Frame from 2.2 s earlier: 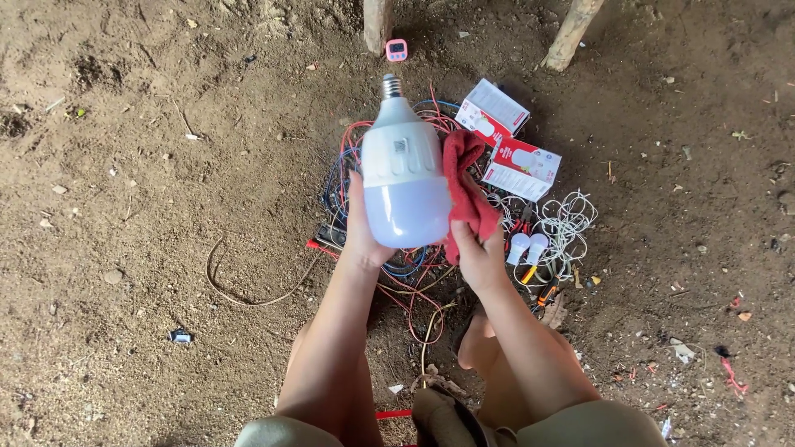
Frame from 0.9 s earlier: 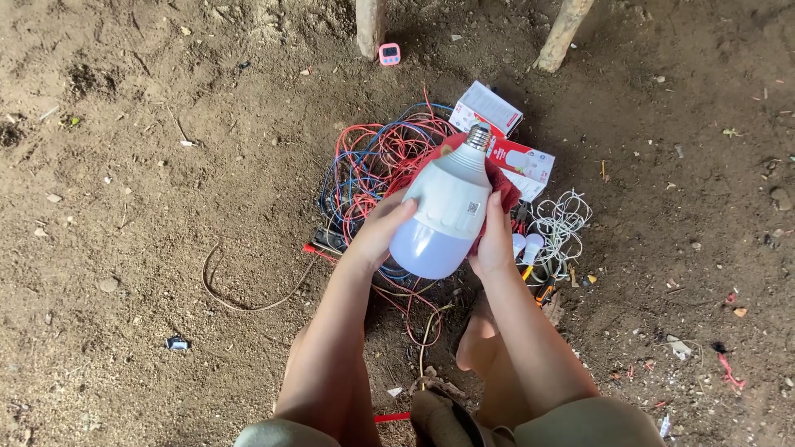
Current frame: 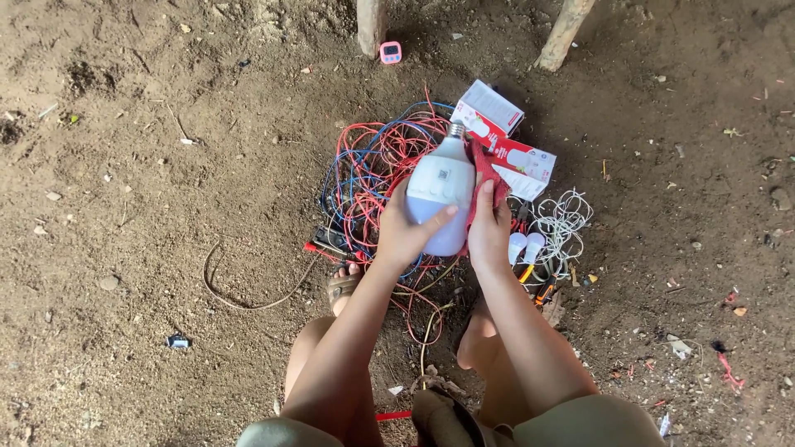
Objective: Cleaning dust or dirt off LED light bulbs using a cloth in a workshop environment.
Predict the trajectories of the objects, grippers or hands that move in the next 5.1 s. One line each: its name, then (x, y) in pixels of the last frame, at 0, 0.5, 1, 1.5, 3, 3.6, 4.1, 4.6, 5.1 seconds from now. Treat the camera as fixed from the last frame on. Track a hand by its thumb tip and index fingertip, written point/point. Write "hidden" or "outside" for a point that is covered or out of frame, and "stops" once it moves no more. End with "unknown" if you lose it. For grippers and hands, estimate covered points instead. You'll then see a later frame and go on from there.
large white LED bulb: (441, 195) (388, 171) (417, 175) (437, 186) (446, 195) (445, 191) (429, 179) (441, 192) (446, 216)
red cloth with teddy bear print: (487, 180) (432, 186) (465, 183) (485, 179) (495, 177) (495, 177) (481, 178) (493, 189) (500, 183)
left hand: (459, 209)/(412, 181) (365, 167)/(381, 173) (383, 170)/(404, 173) (418, 188)/(412, 177) (449, 211)/(422, 190) (457, 230)/(416, 176) (453, 225)/(390, 163) (457, 237)/(409, 173) (436, 224)/(430, 204)
right hand: (486, 180)/(476, 177) (413, 226)/(426, 183) (458, 190)/(456, 171) (475, 191)/(477, 180) (460, 199)/(507, 164) (458, 206)/(504, 168) (448, 207)/(478, 170) (473, 186)/(488, 171) (484, 192)/(490, 178)

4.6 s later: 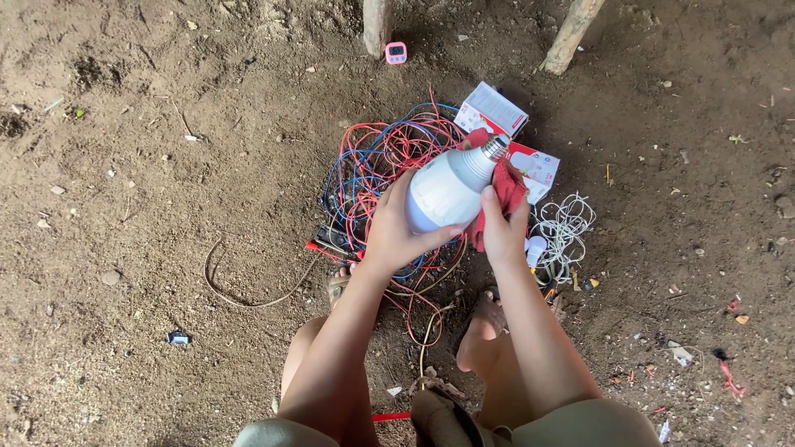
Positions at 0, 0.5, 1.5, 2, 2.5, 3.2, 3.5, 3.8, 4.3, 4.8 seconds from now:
large white LED bulb: (447, 190) (452, 214) (457, 231) (444, 210) (412, 188) (370, 167) (376, 167) (392, 165) (384, 164) (433, 176)
red cloth with teddy bear print: (499, 189) (506, 183) (455, 172) (500, 195) (450, 176) (414, 195) (430, 188) (453, 189) (450, 183) (488, 207)
left hand: (462, 235)/(415, 171) (442, 222)/(435, 203) (412, 193)/(425, 210) (411, 179)/(422, 194) (399, 171)/(415, 191) (335, 177)/(381, 171) (335, 170)/(391, 165) (344, 171)/(395, 165) (386, 173)/(384, 165) (452, 209)/(405, 164)
right hand: (479, 185)/(495, 170) (489, 191)/(496, 178) (495, 253)/(490, 185) (463, 185)/(492, 176) (435, 206)/(440, 167) (392, 247)/(392, 215) (422, 222)/(420, 197) (445, 210)/(439, 202) (421, 228)/(438, 190) (485, 185)/(481, 179)

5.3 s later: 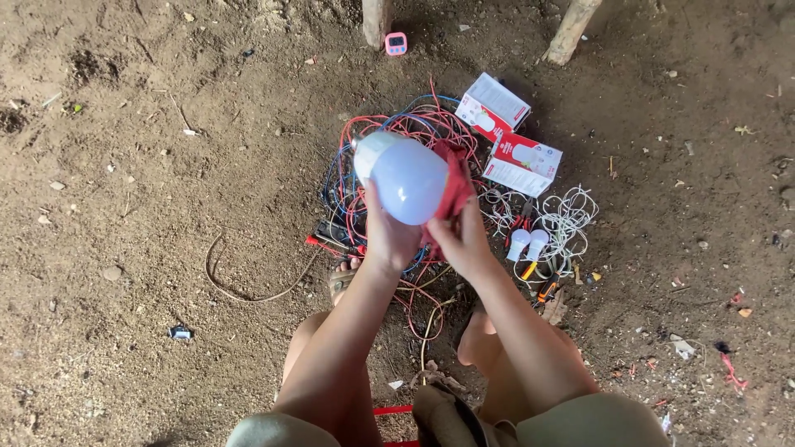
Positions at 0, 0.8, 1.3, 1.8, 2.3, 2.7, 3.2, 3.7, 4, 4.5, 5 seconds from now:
large white LED bulb: (400, 174) (387, 166) (421, 171) (412, 168) (413, 173) (426, 181) (407, 173) (433, 185) (414, 173) (402, 183) (439, 186)
red cloth with teddy bear print: (453, 184) (454, 185) (466, 205) (439, 242) (450, 249) (459, 236) (477, 229) (480, 175) (463, 207) (515, 206) (673, 244)
left hand: (365, 170)/(404, 175) (414, 173)/(408, 175) (443, 193)/(397, 170) (422, 194)/(392, 162) (433, 219)/(381, 150) (442, 224)/(401, 161) (429, 199)/(378, 167) (450, 220)/(401, 169) (412, 184)/(390, 170) (416, 194)/(371, 180) (440, 198)/(404, 186)
right hand: (429, 206)/(460, 151) (408, 232)/(420, 189) (479, 194)/(477, 166) (479, 172)/(456, 174) (450, 187)/(465, 196) (456, 169)/(468, 178) (491, 162)/(501, 179) (488, 185)/(471, 202) (470, 189)/(472, 194) (575, 176)/(551, 178) (756, 249)/(719, 237)

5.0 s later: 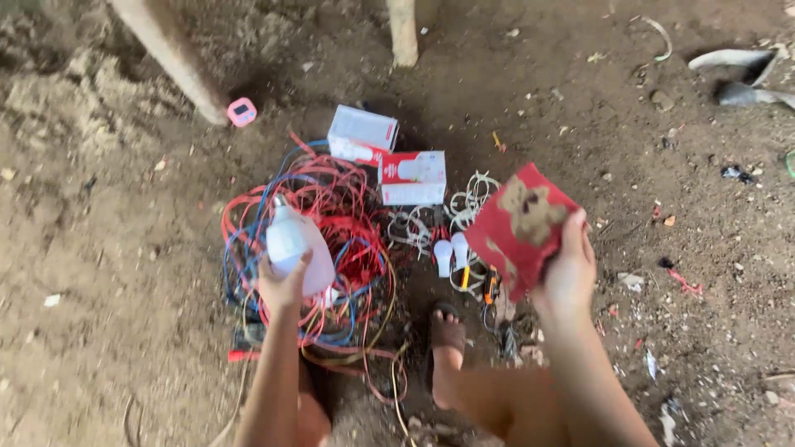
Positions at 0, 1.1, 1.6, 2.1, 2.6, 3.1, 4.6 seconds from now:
large white LED bulb: (298, 246) (355, 160) (342, 158) stops
red cloth with teddy bear print: (522, 227) hidden hidden (611, 312) (484, 222) (383, 236) (331, 251)
small white LED bulb: (443, 252) (443, 252) (443, 252) (453, 256) (404, 223) (288, 209) (249, 236)
small white bulb socket: (445, 269) (445, 269) (445, 269) (451, 274) (410, 258) (328, 226) (298, 249)
left hand: (311, 254)/(273, 254) (370, 184)/(337, 162) (407, 200)/(397, 187) (457, 272)/(444, 254) (410, 244)/(391, 220) (315, 210)/(286, 204) (290, 229)/(275, 219)

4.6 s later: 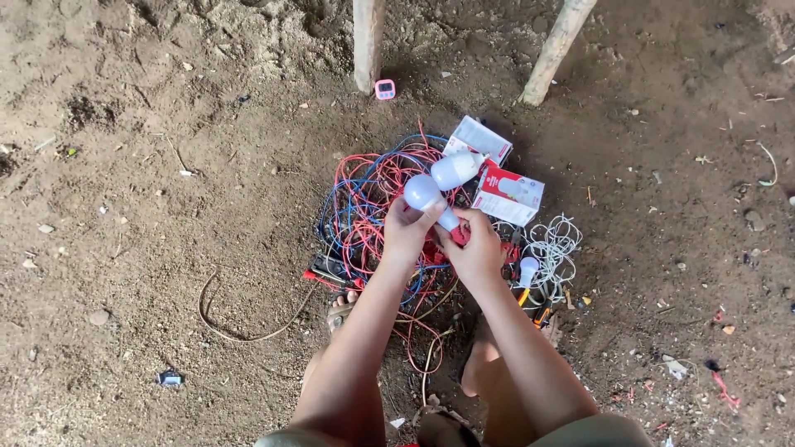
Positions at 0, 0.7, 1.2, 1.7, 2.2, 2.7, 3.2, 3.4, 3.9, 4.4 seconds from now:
red cloth with teddy bear print: (457, 236) (449, 245) (465, 237) (440, 270) (447, 254) (439, 266) (439, 260) (439, 254) (458, 240) (455, 241)
left hand: (443, 203)/(423, 194) (442, 202)/(423, 191) (439, 198)/(422, 195) (434, 196)/(414, 191) (434, 199)/(415, 195) (434, 198)/(416, 193) (433, 198)/(417, 192) (431, 199)/(414, 192) (431, 199)/(413, 195) (428, 196)/(406, 198)

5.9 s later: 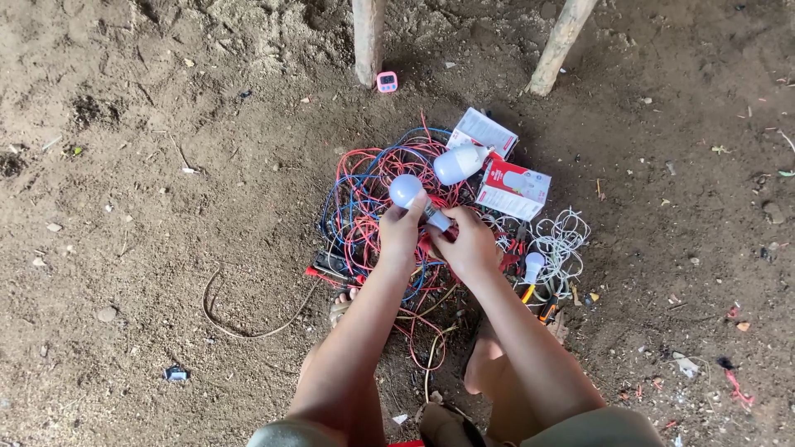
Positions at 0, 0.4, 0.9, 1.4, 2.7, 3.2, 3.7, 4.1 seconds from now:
red cloth with teddy bear print: (432, 246) (436, 257) (439, 253) (435, 252) (432, 279) (443, 262) (440, 266) (456, 261)
small white LED bulb: (407, 192) (408, 194) (367, 178) (395, 194) (380, 192) (419, 191) (426, 191) (411, 185)
small white bulb socket: (439, 220) (438, 220) (453, 224) (438, 222) (418, 241) hidden hidden hidden
left hand: (424, 192)/(420, 202) (422, 192)/(417, 204) (384, 177)/(385, 182) (393, 187)/(415, 195) (389, 193)/(390, 190) (439, 199)/(428, 193) (447, 202)/(435, 198) (429, 195)/(421, 193)
right hand: (432, 233)/(444, 214) (434, 226)/(445, 214) (436, 228)/(451, 213) (425, 230)/(438, 207) (422, 233)/(425, 246) (435, 229)/(448, 210) (440, 224)/(444, 222) (501, 193)/(472, 201)

